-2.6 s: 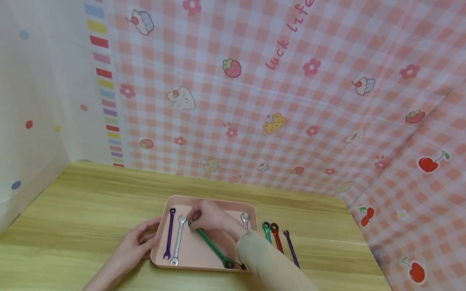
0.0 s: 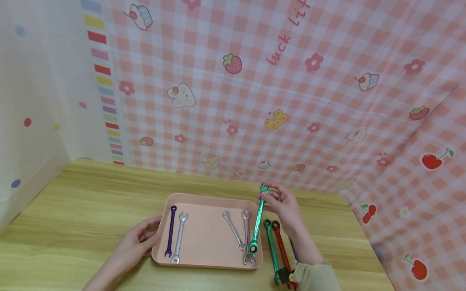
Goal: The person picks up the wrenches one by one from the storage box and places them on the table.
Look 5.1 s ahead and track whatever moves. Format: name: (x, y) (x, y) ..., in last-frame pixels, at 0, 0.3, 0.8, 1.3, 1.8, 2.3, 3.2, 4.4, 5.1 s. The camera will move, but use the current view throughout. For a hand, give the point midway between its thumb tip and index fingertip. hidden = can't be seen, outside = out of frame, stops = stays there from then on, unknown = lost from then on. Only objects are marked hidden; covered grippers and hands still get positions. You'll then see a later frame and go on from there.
green ratchet wrench: (258, 218) (278, 222) (291, 227) (305, 231) (309, 238) (311, 246) (309, 252) (304, 253) (305, 254)
right hand: (259, 187) (280, 190) (293, 195) (305, 198) (306, 205) (306, 211) (301, 221) (295, 225) (295, 226)

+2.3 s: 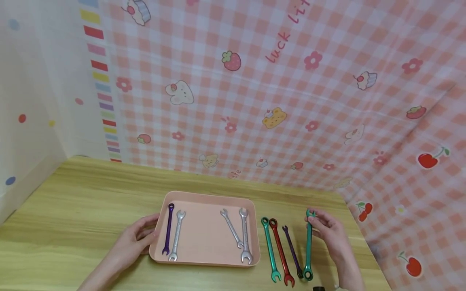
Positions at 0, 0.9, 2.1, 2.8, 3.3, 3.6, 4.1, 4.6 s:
green ratchet wrench: (309, 243) (306, 250) (301, 251) stops
right hand: (303, 209) (298, 220) (292, 223) (292, 224) (292, 225) (292, 224) (290, 215) (284, 212)

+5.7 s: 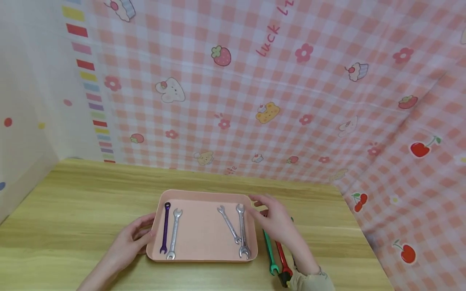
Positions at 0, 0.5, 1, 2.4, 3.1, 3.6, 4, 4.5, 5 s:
small silver wrench: (229, 225) (229, 225) (229, 224) (227, 226) (225, 229) (230, 226) (235, 228) (235, 236) (236, 238)
right hand: (247, 201) (227, 198) (215, 196) (210, 209) (208, 213) (210, 213) (215, 215) (219, 221) (221, 223)

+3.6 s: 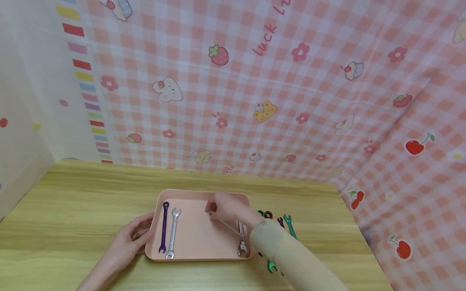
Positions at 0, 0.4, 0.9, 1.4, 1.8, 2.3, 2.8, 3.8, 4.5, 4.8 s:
small silver wrench: (228, 225) (233, 226) (233, 235) (234, 236) (238, 232) (261, 221) (283, 217) (308, 229) (309, 238) (309, 240)
right hand: (209, 212) (213, 214) (217, 220) (219, 222) (226, 214) (254, 198) (275, 195) (299, 204) (297, 214) (296, 216)

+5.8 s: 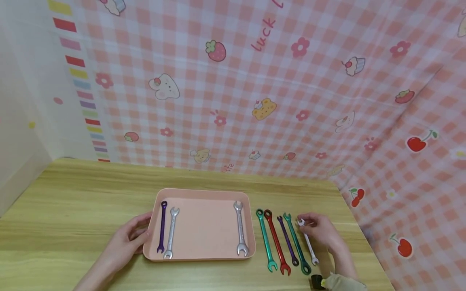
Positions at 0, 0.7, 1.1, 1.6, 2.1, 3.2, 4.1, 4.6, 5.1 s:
right hand: (294, 220) (294, 222) (294, 222) (294, 222) (293, 220) (284, 209) (259, 206) (245, 209) (229, 199)

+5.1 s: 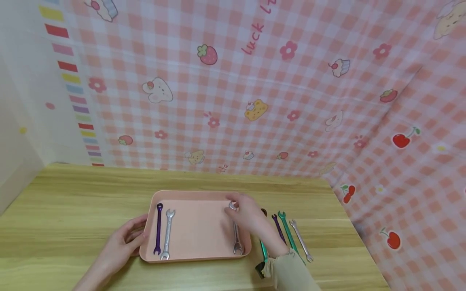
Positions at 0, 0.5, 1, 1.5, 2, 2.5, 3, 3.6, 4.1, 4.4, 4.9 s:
large silver wrench: (236, 229) (236, 228) (228, 229) (225, 228) (221, 229) (220, 232) (221, 233) (221, 235) (221, 233) (224, 231) (231, 230)
right hand: (224, 199) (220, 202) (207, 207) (206, 207) (201, 211) (199, 216) (199, 219) (200, 220) (203, 217) (206, 214) (219, 210)

